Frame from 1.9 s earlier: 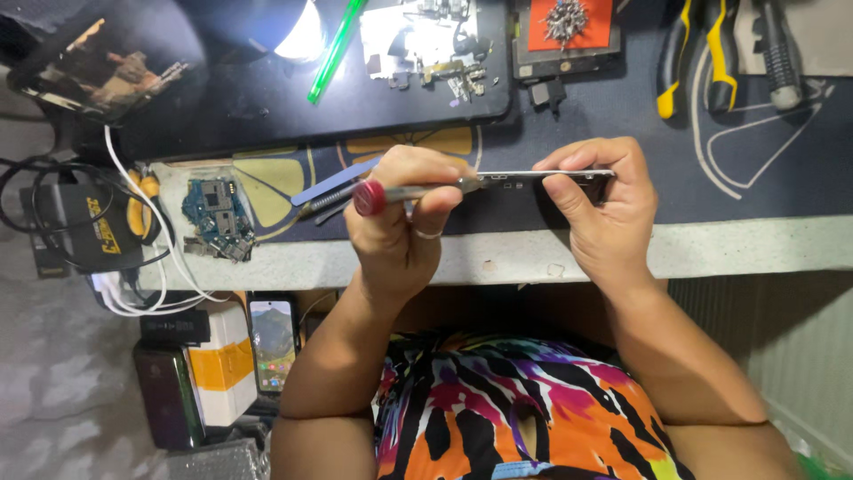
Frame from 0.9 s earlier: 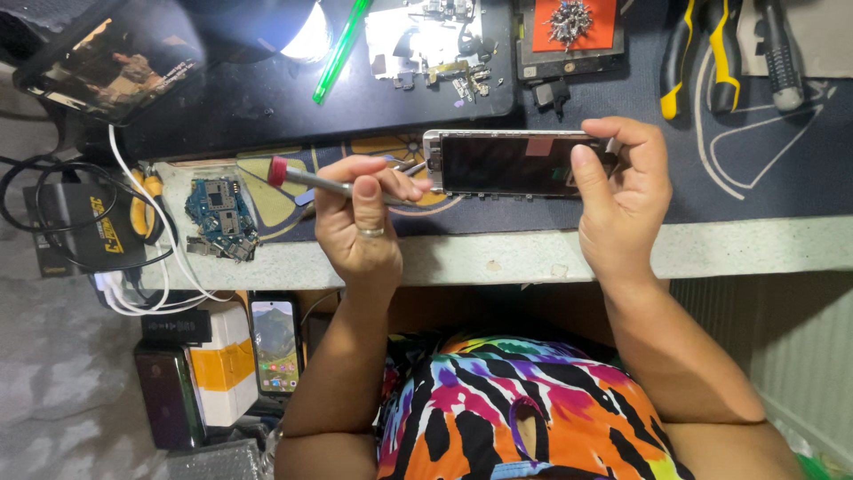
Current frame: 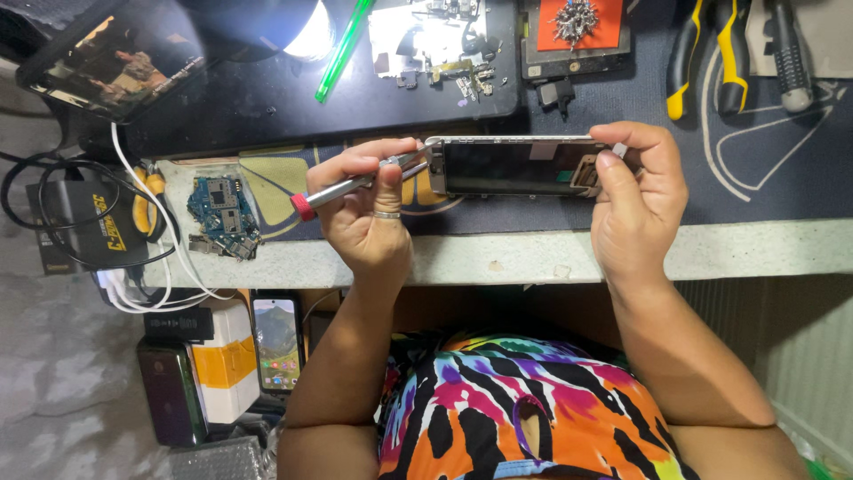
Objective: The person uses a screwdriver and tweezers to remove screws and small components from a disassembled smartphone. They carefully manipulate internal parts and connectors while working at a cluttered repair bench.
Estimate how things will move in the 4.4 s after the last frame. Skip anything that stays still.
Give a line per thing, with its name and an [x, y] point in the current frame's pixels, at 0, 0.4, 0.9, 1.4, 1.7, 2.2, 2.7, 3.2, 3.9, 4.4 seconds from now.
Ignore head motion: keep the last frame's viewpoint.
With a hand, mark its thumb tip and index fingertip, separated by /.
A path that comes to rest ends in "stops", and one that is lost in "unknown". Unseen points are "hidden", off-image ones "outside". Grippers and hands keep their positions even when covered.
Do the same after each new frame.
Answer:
silver precision screwdriver with red cap: [357, 184] [352, 183] [349, 183] [347, 185] [345, 187] [341, 200] [370, 215] [380, 209] [404, 197] [417, 176]
white-framed smartphone screen assembly: [526, 165] [521, 166] [520, 167] [519, 171] [519, 175] [522, 180] [516, 186] [521, 196] [527, 192] [526, 172]
left hand: [394, 170]/[368, 162] [386, 175]/[363, 166] [383, 176]/[362, 166] [382, 179]/[359, 169] [381, 182]/[359, 176] [376, 189]/[357, 185] [433, 210]/[388, 207] [428, 201]/[390, 199] [437, 193]/[414, 181] [448, 163]/[445, 160]
right hand: [605, 157]/[610, 135] [590, 164]/[609, 149] [591, 161]/[609, 156] [588, 162]/[607, 162] [590, 165]/[609, 168] [592, 168]/[610, 172] [587, 185]/[608, 181] [582, 197]/[604, 195] [588, 196]/[602, 192] [518, 196]/[537, 165]

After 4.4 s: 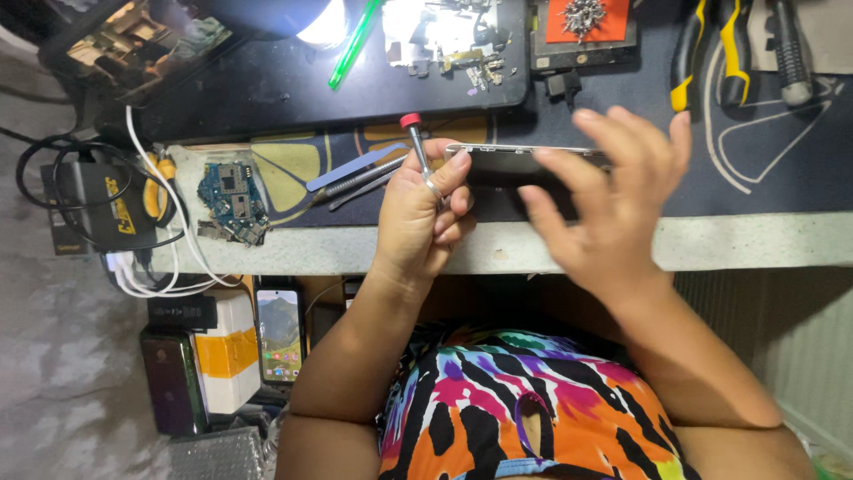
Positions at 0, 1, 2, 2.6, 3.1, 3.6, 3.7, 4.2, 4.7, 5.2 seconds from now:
silver precision screwdriver with red cap: [426, 168] [370, 200] [396, 219] [454, 224] [455, 226] [448, 228] [447, 228] [446, 225] [425, 200] [422, 173]
white-framed smartphone screen assembly: [536, 165] [549, 154] [550, 170] [556, 173] [547, 171] [543, 170] [542, 170] [540, 175] [543, 183] [547, 188]
left hand: [458, 156]/[455, 153] [372, 214]/[398, 180] [411, 217]/[423, 189] [466, 195]/[488, 171] [455, 192]/[486, 164] [451, 187]/[480, 161] [450, 188]/[479, 161] [457, 185]/[478, 166] [447, 175]/[453, 152] [463, 160]/[464, 146]
right hand: [528, 190]/[549, 158] [505, 171]/[521, 146] [495, 185]/[523, 162] [502, 194]/[527, 176] [556, 198]/[574, 186] [602, 204]/[652, 174] [579, 201]/[612, 165] [585, 178]/[600, 163] [594, 173]/[612, 175] [598, 158]/[607, 154]

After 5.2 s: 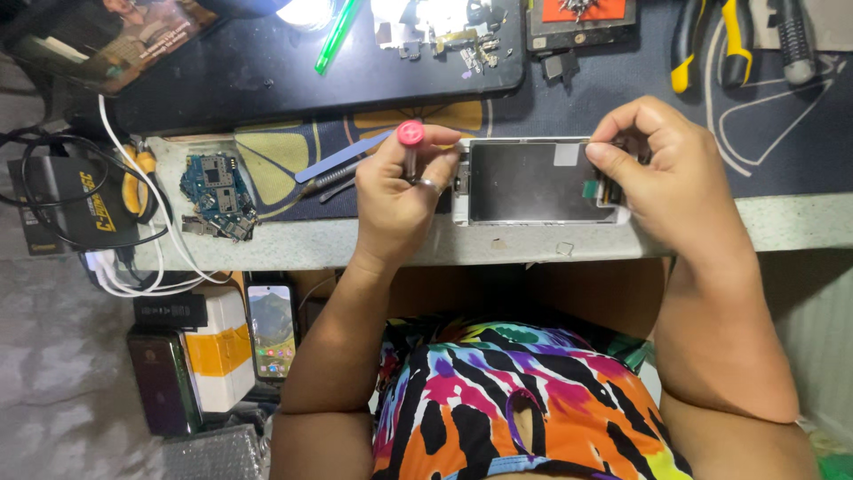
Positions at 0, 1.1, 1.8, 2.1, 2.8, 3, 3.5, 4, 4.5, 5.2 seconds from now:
silver precision screwdriver with red cap: [411, 167] [398, 194] [421, 160] [428, 160] [444, 153] [436, 149] [438, 158] [443, 154] [445, 158] [448, 164]
left hand: [453, 152]/[454, 137] [432, 186]/[421, 166] [452, 169]/[395, 144] [458, 171]/[407, 141] [480, 175]/[439, 140] [468, 158]/[427, 128] [459, 162]/[422, 137] [469, 167]/[428, 142] [475, 166]/[430, 134] [471, 166]/[433, 150]
right hand: [593, 148]/[602, 144] [569, 162]/[597, 145] [569, 157]/[597, 145] [568, 156]/[595, 143] [570, 157]/[599, 145] [569, 154]/[598, 143] [572, 154]/[596, 146] [573, 154]/[598, 145] [576, 153]/[602, 144] [624, 167]/[601, 157]

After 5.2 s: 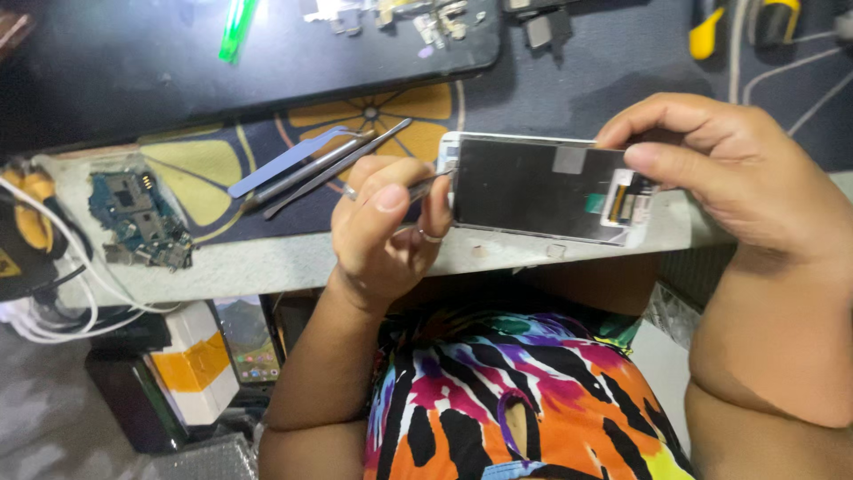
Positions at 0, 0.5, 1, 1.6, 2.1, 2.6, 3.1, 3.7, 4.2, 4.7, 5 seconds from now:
silver precision screwdriver with red cap: [416, 191] [404, 188] [399, 184] [404, 179] [413, 174] [416, 174] [379, 214] [444, 247] [471, 281] [422, 229] [430, 221]
white-framed smartphone screen assembly: [546, 188] [537, 188] [538, 183] [543, 177] [543, 174] [540, 176] [545, 170] [499, 173] [507, 219] [503, 211] [505, 209]
left hand: [447, 180]/[391, 190] [438, 175]/[384, 182] [438, 169]/[375, 178] [425, 179]/[389, 165] [464, 170]/[419, 157] [431, 172]/[408, 156] [412, 190]/[314, 165] [461, 222]/[465, 192] [497, 248]/[482, 226] [421, 201]/[437, 172] [428, 205]/[446, 165]
right hand: [633, 160]/[606, 146] [634, 208]/[600, 152] [632, 195]/[597, 145] [633, 177]/[607, 133] [633, 175]/[608, 127] [629, 175]/[606, 129] [639, 168]/[614, 114] [534, 111]/[525, 91] [485, 126]/[486, 114] [481, 238]/[518, 161] [485, 234]/[519, 155]

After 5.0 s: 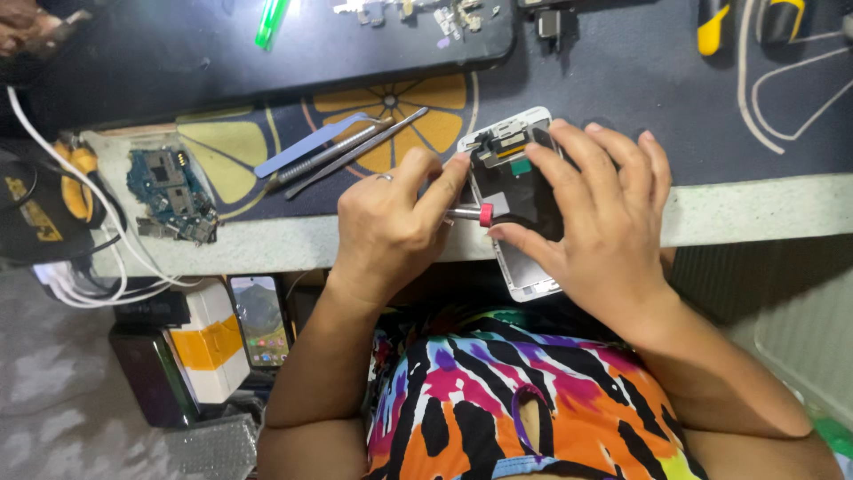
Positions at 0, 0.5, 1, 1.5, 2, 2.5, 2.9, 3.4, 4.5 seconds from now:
silver precision screwdriver with red cap: [446, 212] [447, 237] [434, 227] [439, 228] [441, 230] [456, 222] [479, 219] [466, 220] [474, 210]
white-framed smartphone screen assembly: [521, 204] [555, 168] [555, 155] [556, 155] [551, 158] [556, 161] stops
left hand: [444, 197]/[466, 157] [484, 209]/[453, 205] [456, 184]/[450, 177] [461, 188]/[452, 176] [463, 190]/[452, 181] [493, 188]/[471, 160] [482, 181]/[469, 161] [473, 173]/[468, 165] [492, 193]/[486, 155]
right hand: [499, 228]/[537, 151] [540, 199]/[527, 164] [550, 175]/[530, 153] [501, 176]/[484, 156] [503, 183]/[482, 159] [528, 135]/[515, 123] [531, 135]/[521, 123] [505, 169]/[508, 134] [540, 148]/[518, 128]

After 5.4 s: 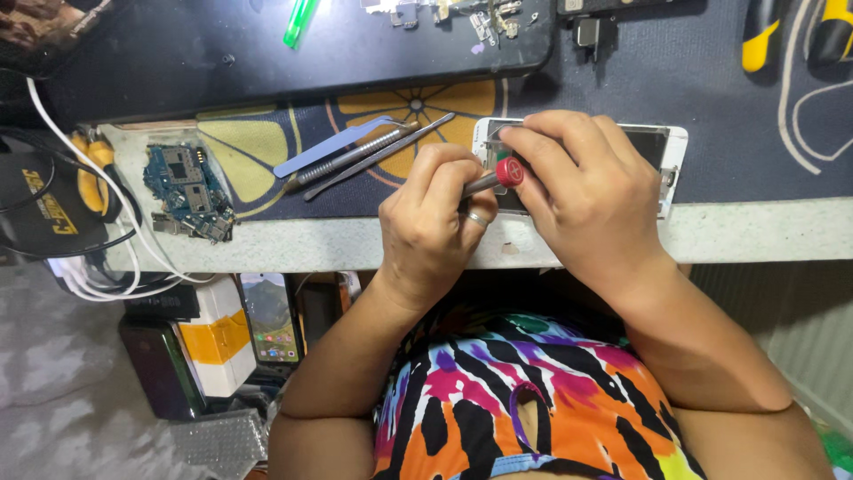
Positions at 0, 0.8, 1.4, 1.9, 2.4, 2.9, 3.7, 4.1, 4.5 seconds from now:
silver precision screwdriver with red cap: [480, 185] [356, 212] [418, 187] [422, 183] [448, 177] [446, 177] [472, 192] [495, 152] [473, 161]
left hand: [485, 181]/[475, 169] [378, 213]/[401, 172] [450, 197]/[389, 174] [454, 190]/[382, 183] [477, 181]/[430, 178] [476, 183]/[425, 176] [494, 196]/[483, 188] [512, 164]/[519, 135] [496, 161]/[470, 138]
right hand: [513, 167]/[512, 139] [527, 178]/[510, 170] [518, 187]/[502, 168] [519, 187]/[503, 167] [514, 196]/[498, 174] [511, 204]/[492, 179] [512, 203]/[506, 187] [506, 205]/[511, 192] [501, 209]/[492, 196]

